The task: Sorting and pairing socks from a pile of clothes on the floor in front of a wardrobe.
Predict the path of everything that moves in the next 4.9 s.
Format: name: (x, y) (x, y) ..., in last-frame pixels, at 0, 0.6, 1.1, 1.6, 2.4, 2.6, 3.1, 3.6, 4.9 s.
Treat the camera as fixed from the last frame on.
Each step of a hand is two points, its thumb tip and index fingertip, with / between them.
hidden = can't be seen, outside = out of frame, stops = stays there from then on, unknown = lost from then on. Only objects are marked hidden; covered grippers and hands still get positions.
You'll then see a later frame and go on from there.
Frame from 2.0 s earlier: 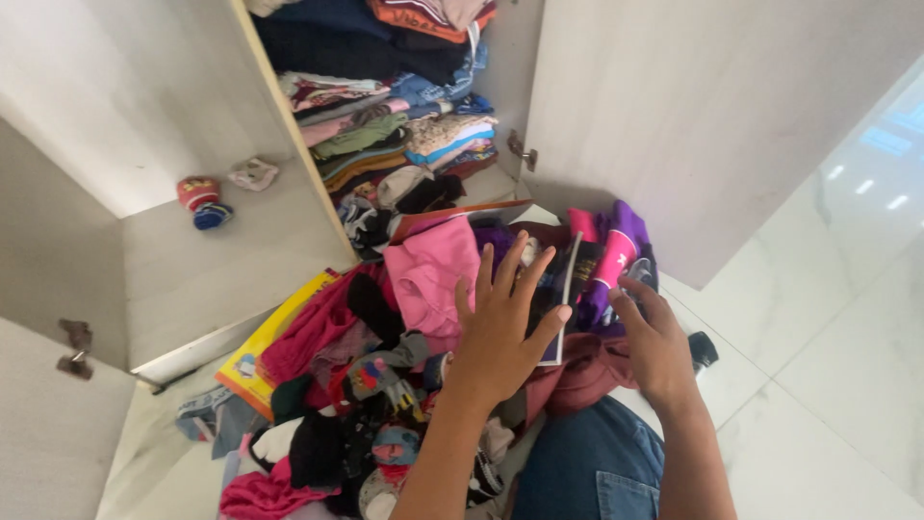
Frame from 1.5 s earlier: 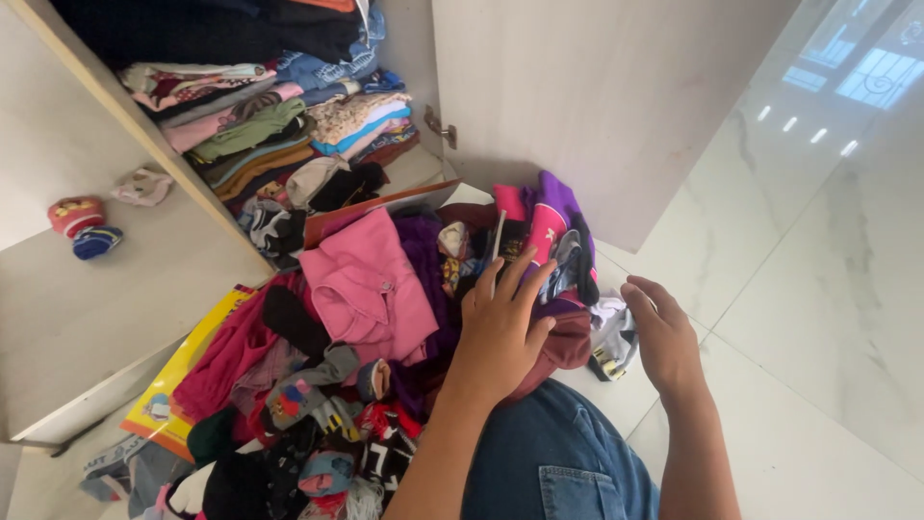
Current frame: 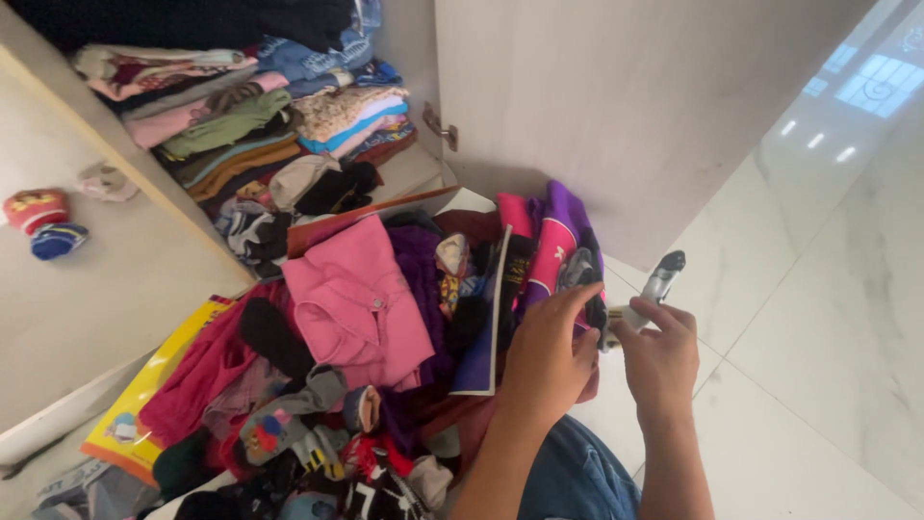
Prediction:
gray Batman sock with black cuff: (650, 293) (151, 371) outside outside outside outside outside outside outside
left hand: (597, 333)/(596, 283) (214, 384)/(223, 324) outside outside outside outside outside outside outside
right hand: (618, 323)/(636, 302) (258, 429)/(251, 373) outside (37, 503)/(56, 498) outside/(37, 492) outside/(78, 495) (98, 495)/(93, 491) (194, 475)/(166, 449) (160, 436)/(160, 438)

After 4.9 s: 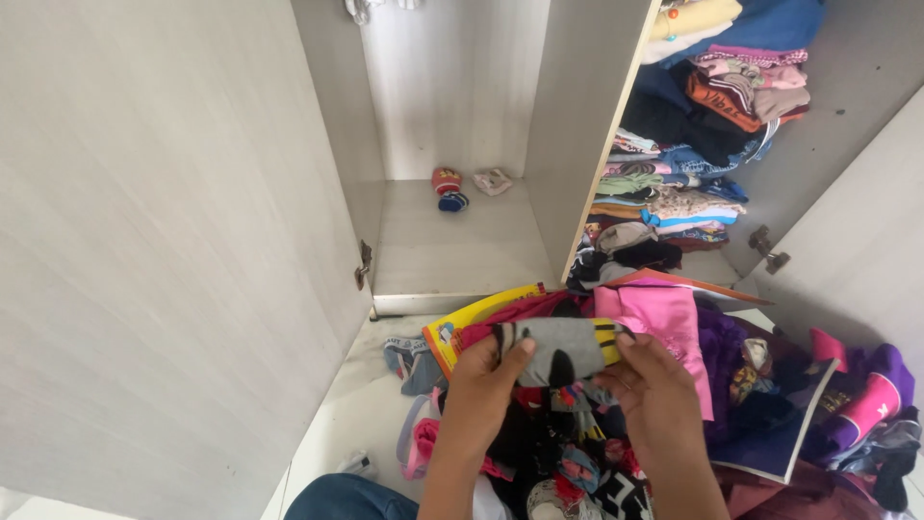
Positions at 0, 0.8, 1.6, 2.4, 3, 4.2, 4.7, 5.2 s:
gray Batman sock with black cuff: (560, 351) (554, 364) (502, 378) (498, 352) (524, 350) (537, 356) (565, 336) (552, 368)
gray Batman sock with black cuff: (585, 412) (585, 412) (593, 397) (540, 364) (540, 358) (548, 363) (564, 336) (551, 369)
left hand: (528, 343)/(525, 366) (487, 329)/(490, 333) (493, 331)/(481, 321) (492, 306)/(503, 300) (549, 328)/(535, 301) (524, 319)/(529, 315) (517, 360)/(530, 336) (518, 371)/(531, 357)
right hand: (628, 344)/(623, 345) (639, 362)/(633, 344) (614, 382)/(614, 390) (581, 344)/(572, 332) (561, 333)/(558, 328) (579, 391)/(570, 353) (588, 324)/(590, 305) (572, 350)/(552, 339)

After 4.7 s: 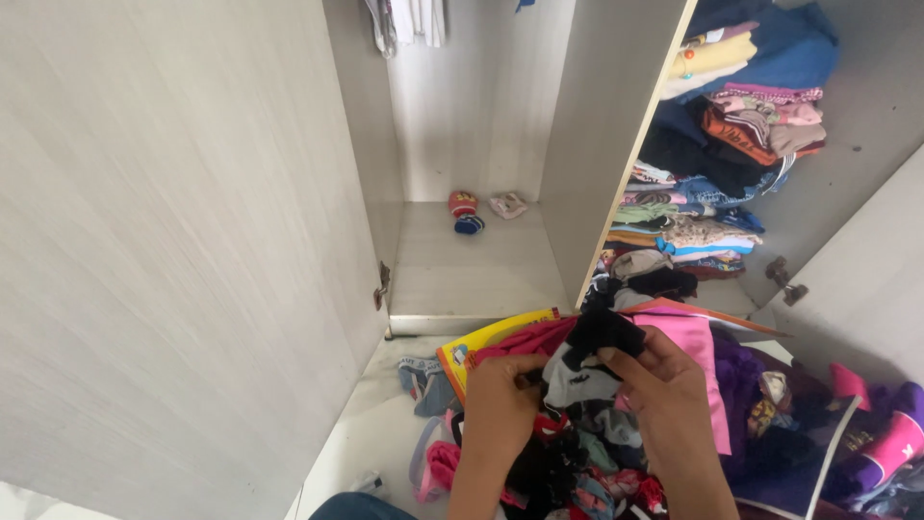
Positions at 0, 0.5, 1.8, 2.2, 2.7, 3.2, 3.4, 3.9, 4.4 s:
gray Batman sock with black cuff: (585, 364) (574, 395) (547, 370) (550, 385) (566, 430) (543, 402) (535, 395) (535, 351) (517, 211)
gray Batman sock with black cuff: (585, 364) (574, 396) (548, 371) (551, 386) (567, 430) (543, 403) (535, 395) (535, 351) (517, 211)
left hand: (537, 387)/(549, 362) (539, 398)/(552, 385) (542, 381)/(540, 378) (531, 371)/(538, 365) (532, 365)/(536, 361) (568, 397)/(558, 378) (548, 392)/(541, 372) (527, 352)/(510, 320) (506, 346)/(506, 330)
right hand: (608, 353)/(609, 333) (592, 378)/(572, 367) (556, 397)/(572, 363) (579, 384)/(584, 368) (578, 398)/(563, 401) (577, 379)/(586, 371) (585, 371)/(583, 362) (552, 345)/(554, 345) (550, 265)/(558, 259)

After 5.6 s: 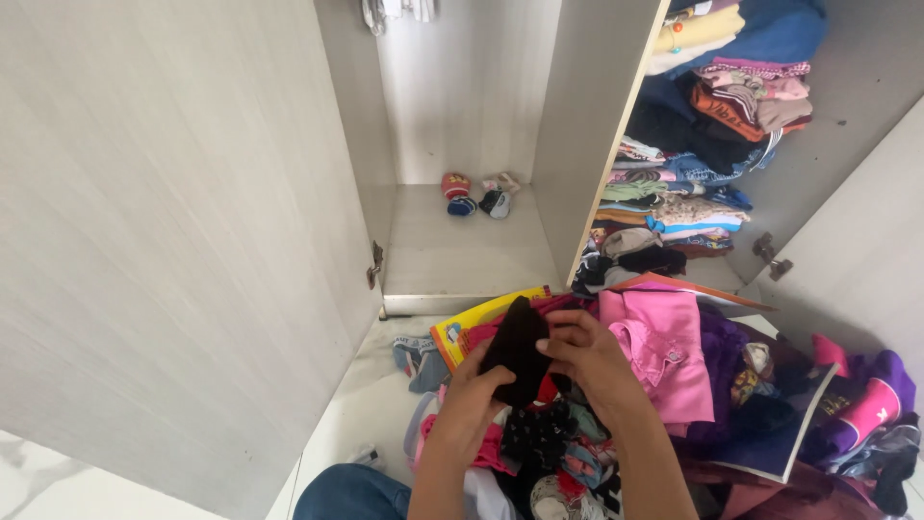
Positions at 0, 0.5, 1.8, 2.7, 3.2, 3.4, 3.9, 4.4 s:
black sock bundle: (517, 351) (533, 342) (509, 169) (523, 176) stops
red and blue Spider-Man sock bundle: (547, 389) (547, 389) (547, 389) (527, 359) (487, 198) (481, 210) stops
dark green socks: hidden hidden (486, 359) hidden hidden (488, 367) (492, 321) (494, 318)
left hand: (508, 374)/(510, 344) (518, 356)/(501, 323) (453, 327)/(463, 318) (490, 308)/(498, 301) (493, 354)/(488, 334) (489, 376)/(468, 357) (489, 309)/(487, 316) (481, 312)/(466, 298)
right hand: (544, 347)/(549, 325) (557, 345)/(563, 304) (538, 243)/(544, 255) (526, 341)/(533, 335) (539, 242)/(533, 241) (531, 277)/(524, 282) (508, 334)/(503, 319) (511, 328)/(510, 324)

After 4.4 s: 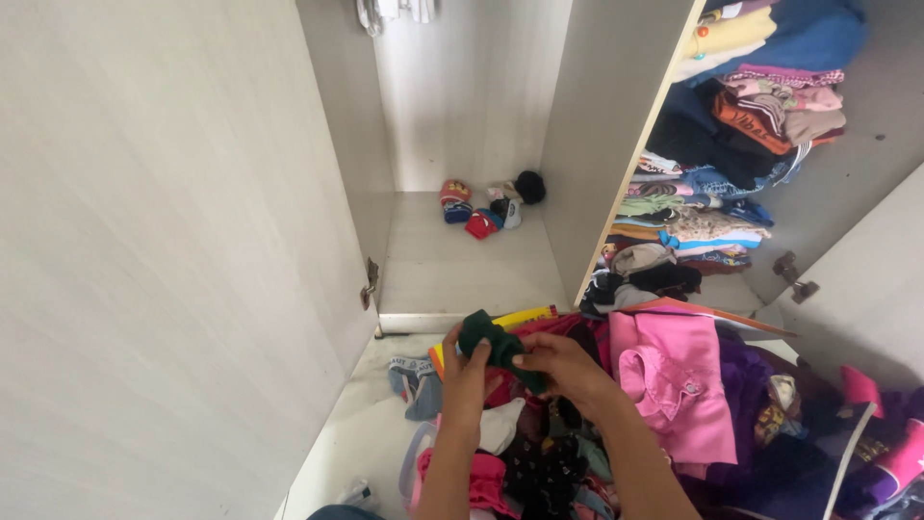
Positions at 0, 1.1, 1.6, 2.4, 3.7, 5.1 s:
dark green socks: (498, 348) (541, 395) (530, 401) (544, 398) (543, 427) (535, 406)
left hand: (484, 343)/(467, 325) (497, 387)/(511, 377) (492, 363)/(475, 399) (494, 367)/(497, 347) (540, 396)/(527, 382) (497, 421)/(531, 375)
right hand: (517, 361)/(515, 354) (582, 388)/(591, 387) (585, 378)/(587, 370) (578, 387)/(593, 386) (555, 381)/(554, 369) (575, 409)/(567, 358)

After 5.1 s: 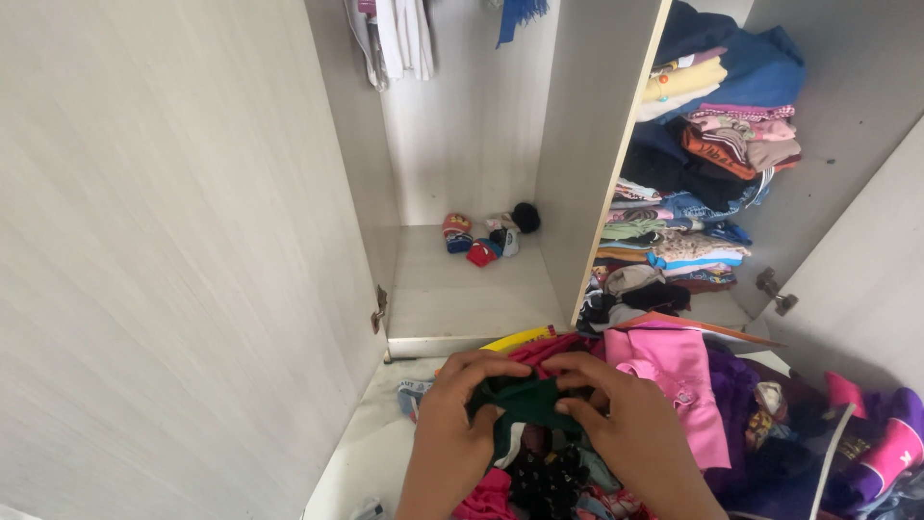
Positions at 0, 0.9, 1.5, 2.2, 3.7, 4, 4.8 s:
dark green socks: (525, 403) (535, 398) (550, 411) (545, 441) (551, 364) (553, 371) (574, 399)
left hand: (492, 416)/(520, 372) (516, 361)/(503, 354) (548, 375)/(544, 355) (517, 392)/(545, 414) (549, 377)/(545, 400) (536, 378)/(539, 386) (523, 405)/(539, 404)
right hand: (561, 405)/(553, 360) (566, 404)/(566, 371) (559, 409)/(562, 344) (567, 481)/(543, 436) (566, 391)/(568, 363) (558, 394)/(571, 365) (589, 394)/(587, 381)

